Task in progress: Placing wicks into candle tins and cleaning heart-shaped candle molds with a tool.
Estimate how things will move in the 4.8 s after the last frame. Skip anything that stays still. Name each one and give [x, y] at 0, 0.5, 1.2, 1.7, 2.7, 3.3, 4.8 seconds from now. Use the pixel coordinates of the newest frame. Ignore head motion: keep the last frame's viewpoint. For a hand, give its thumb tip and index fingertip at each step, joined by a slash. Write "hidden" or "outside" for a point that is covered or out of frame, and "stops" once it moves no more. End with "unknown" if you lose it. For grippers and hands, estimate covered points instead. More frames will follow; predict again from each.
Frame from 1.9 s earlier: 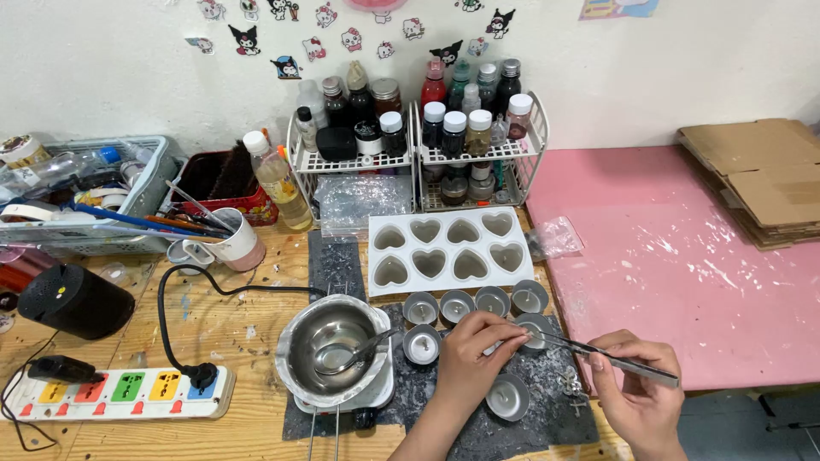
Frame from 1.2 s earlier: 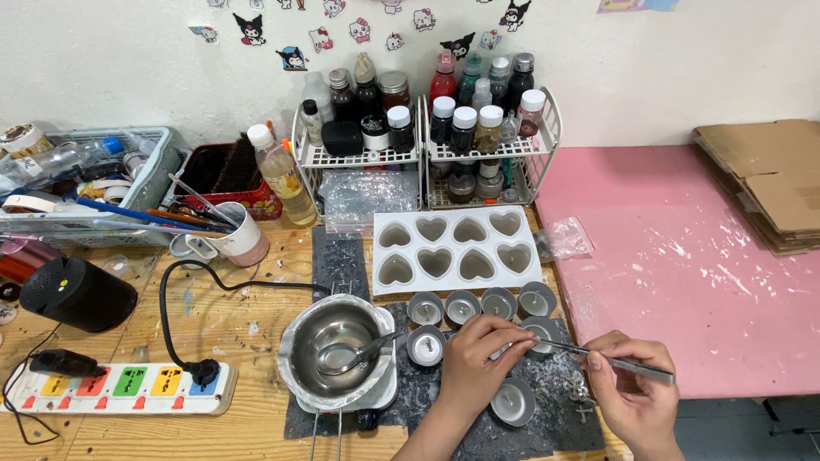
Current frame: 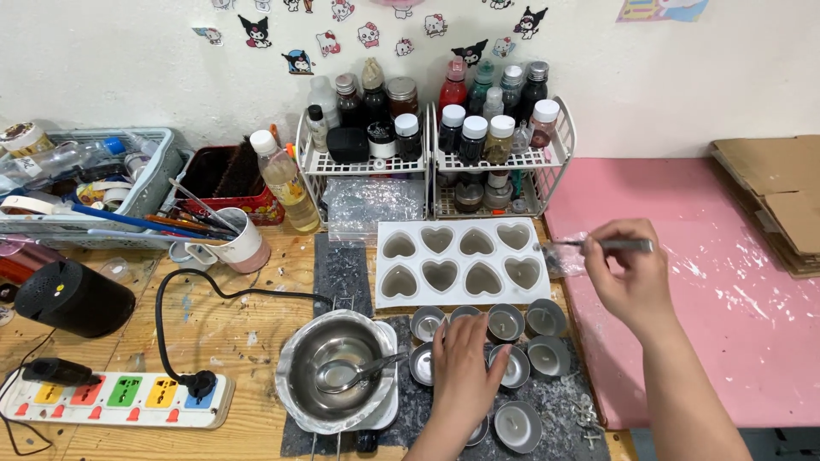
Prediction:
metal tweezers: [602, 243] [559, 232] [541, 217] [540, 217] [537, 219] [549, 218] outside
short wick with metal base: [542, 247] [519, 241] stops
left hand: [506, 350]/[483, 315] [501, 343]/[472, 313] [498, 338]/[469, 309] [500, 338]/[469, 312] [500, 338]/[470, 312] [502, 342]/[472, 314] [573, 434]/[571, 431]
right hand: [589, 244]/[605, 233] [547, 235]/[557, 225] [533, 220]/[542, 211] [531, 221]/[540, 213] [529, 224]/[538, 215] [539, 220]/[553, 209] outside/[646, 456]

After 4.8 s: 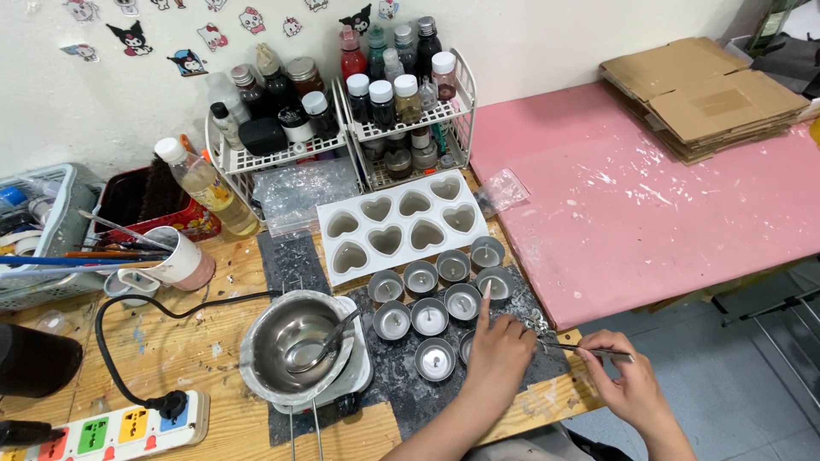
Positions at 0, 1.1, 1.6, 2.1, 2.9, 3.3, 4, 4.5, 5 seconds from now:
metal tweezers: [589, 351] [538, 291] [533, 295] [524, 299] [485, 256] [485, 262] [481, 264] [481, 266] [482, 245]
short wick with metal base: hidden [477, 287] [475, 287] [471, 286] [454, 269] [455, 277] [454, 278] [454, 277] [461, 258]
left hand: [523, 347]/[522, 346] [460, 298]/[461, 284] [456, 297]/[456, 282] [454, 296]/[453, 280] [433, 279]/[433, 269] [435, 282]/[433, 270] [434, 283]/[432, 270] [433, 283]/[432, 269] [435, 283]/[424, 260]
right hand: [582, 357]/[585, 347] [528, 290]/[544, 281] [521, 295]/[536, 281] [510, 296]/[525, 283] [477, 263]/[479, 248] [476, 275]/[475, 260] [471, 278]/[471, 261] [473, 278]/[472, 262] [471, 256]/[471, 241]

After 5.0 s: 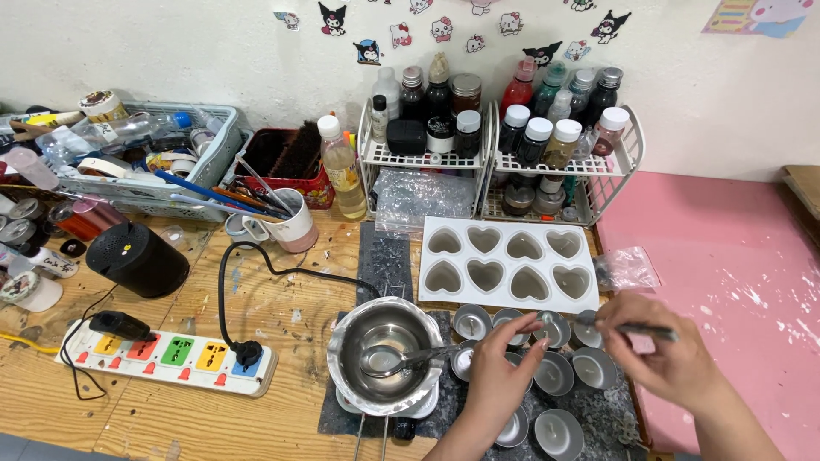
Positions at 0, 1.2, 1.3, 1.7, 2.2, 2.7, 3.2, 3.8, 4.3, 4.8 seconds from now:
metal tweezers: [621, 328] [447, 217] [447, 217] [447, 219] [447, 218] [462, 210] [604, 254] [705, 423] [720, 449] [700, 455]
short wick with metal base: [568, 321] [443, 242] stops
left hand: [546, 344]/[536, 313] [548, 360]/[514, 322] [548, 360]/[515, 322] [549, 359]/[516, 322] [550, 360]/[518, 324] [550, 362]/[518, 325] [554, 368]/[524, 328] [603, 420]/[606, 405] [616, 447]/[622, 429] [611, 441]/[616, 428]
right hand: [601, 334]/[612, 321] [440, 224]/[442, 213] [440, 225]/[442, 213] [439, 226]/[442, 215] [438, 227]/[442, 215] [455, 217]/[462, 206] [599, 265]/[600, 251] [697, 427]/[708, 415] [711, 454]/[717, 440] [691, 459]/[695, 447]

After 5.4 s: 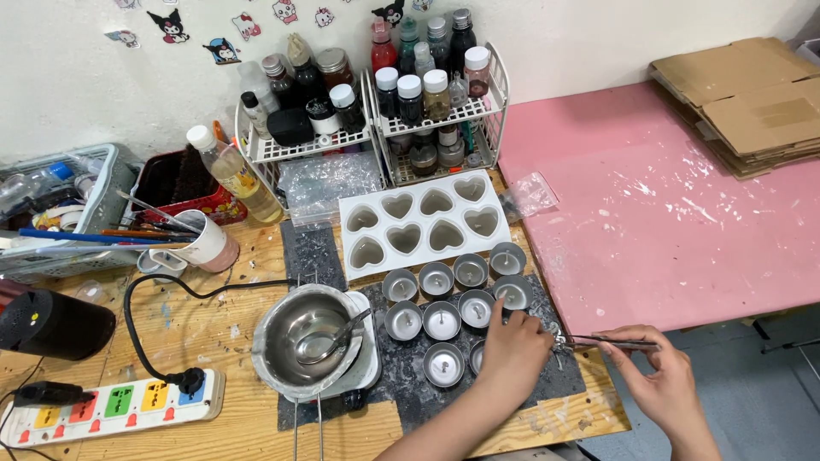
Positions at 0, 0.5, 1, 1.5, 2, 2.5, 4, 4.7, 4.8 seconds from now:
metal tweezers: [615, 342] [621, 331] [560, 317] [538, 316] [627, 310] [594, 316] [520, 236] [400, 180] [399, 182]
short wick with metal base: [557, 341] [508, 294] [502, 301] [503, 300] [488, 291] [497, 299] hidden [381, 206] [381, 207]
left hand: [542, 355]/[539, 347] [508, 298]/[508, 292] [498, 309]/[499, 297] [499, 312]/[498, 296] [482, 298]/[486, 288] [490, 307]/[494, 297] [464, 284]/[438, 254] [459, 289]/[430, 276] [458, 290]/[431, 275]
right hand: [607, 349]/[610, 336] [618, 336]/[631, 327] [536, 320]/[534, 292] [512, 311]/[509, 297] [655, 310]/[598, 309] [559, 318]/[559, 303] [498, 242]/[491, 241] [392, 183]/[396, 186] [391, 183]/[396, 186]

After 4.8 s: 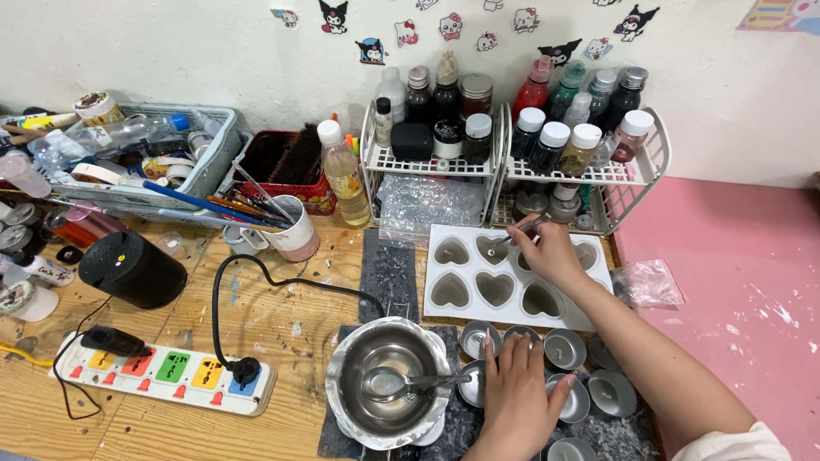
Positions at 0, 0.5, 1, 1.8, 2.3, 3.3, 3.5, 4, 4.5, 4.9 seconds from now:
metal tweezers: [520, 230] [517, 230] [517, 231] [518, 231] [519, 231] outside outside outside outside outside
left hand: [569, 379]/[533, 346] [571, 378]/[534, 346] [570, 378]/[533, 348] [569, 377]/[530, 343] [571, 375]/[532, 342] outside outside outside outside outside
right hand: [512, 230]/[513, 233] [508, 231]/[510, 234] [508, 232]/[511, 234] [508, 233]/[512, 236] [505, 235]/[510, 235] outside outside outside outside outside

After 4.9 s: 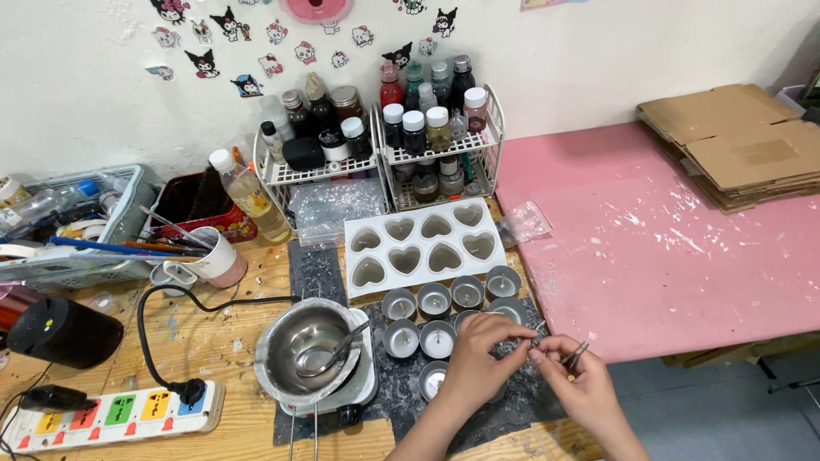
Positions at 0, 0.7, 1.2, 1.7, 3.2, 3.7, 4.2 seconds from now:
metal tweezers: [573, 356] [573, 344] [563, 339] [608, 323] [548, 346] [581, 301] [575, 318]
short wick with metal base: [536, 341] [516, 328] [507, 330] [495, 328] [486, 344] [473, 342] [454, 314]
left hand: [529, 347]/[529, 335] [503, 339]/[505, 330] [500, 339]/[502, 321] [482, 326]/[488, 314] [477, 330]/[486, 345] [455, 317]/[468, 322] [457, 316]/[459, 308]
right hand: [536, 360]/[535, 353] [531, 337]/[525, 325] [524, 327]/[520, 321] [620, 299]/[566, 296] [496, 332]/[495, 317] [561, 291]/[544, 287] [530, 318]/[531, 310]

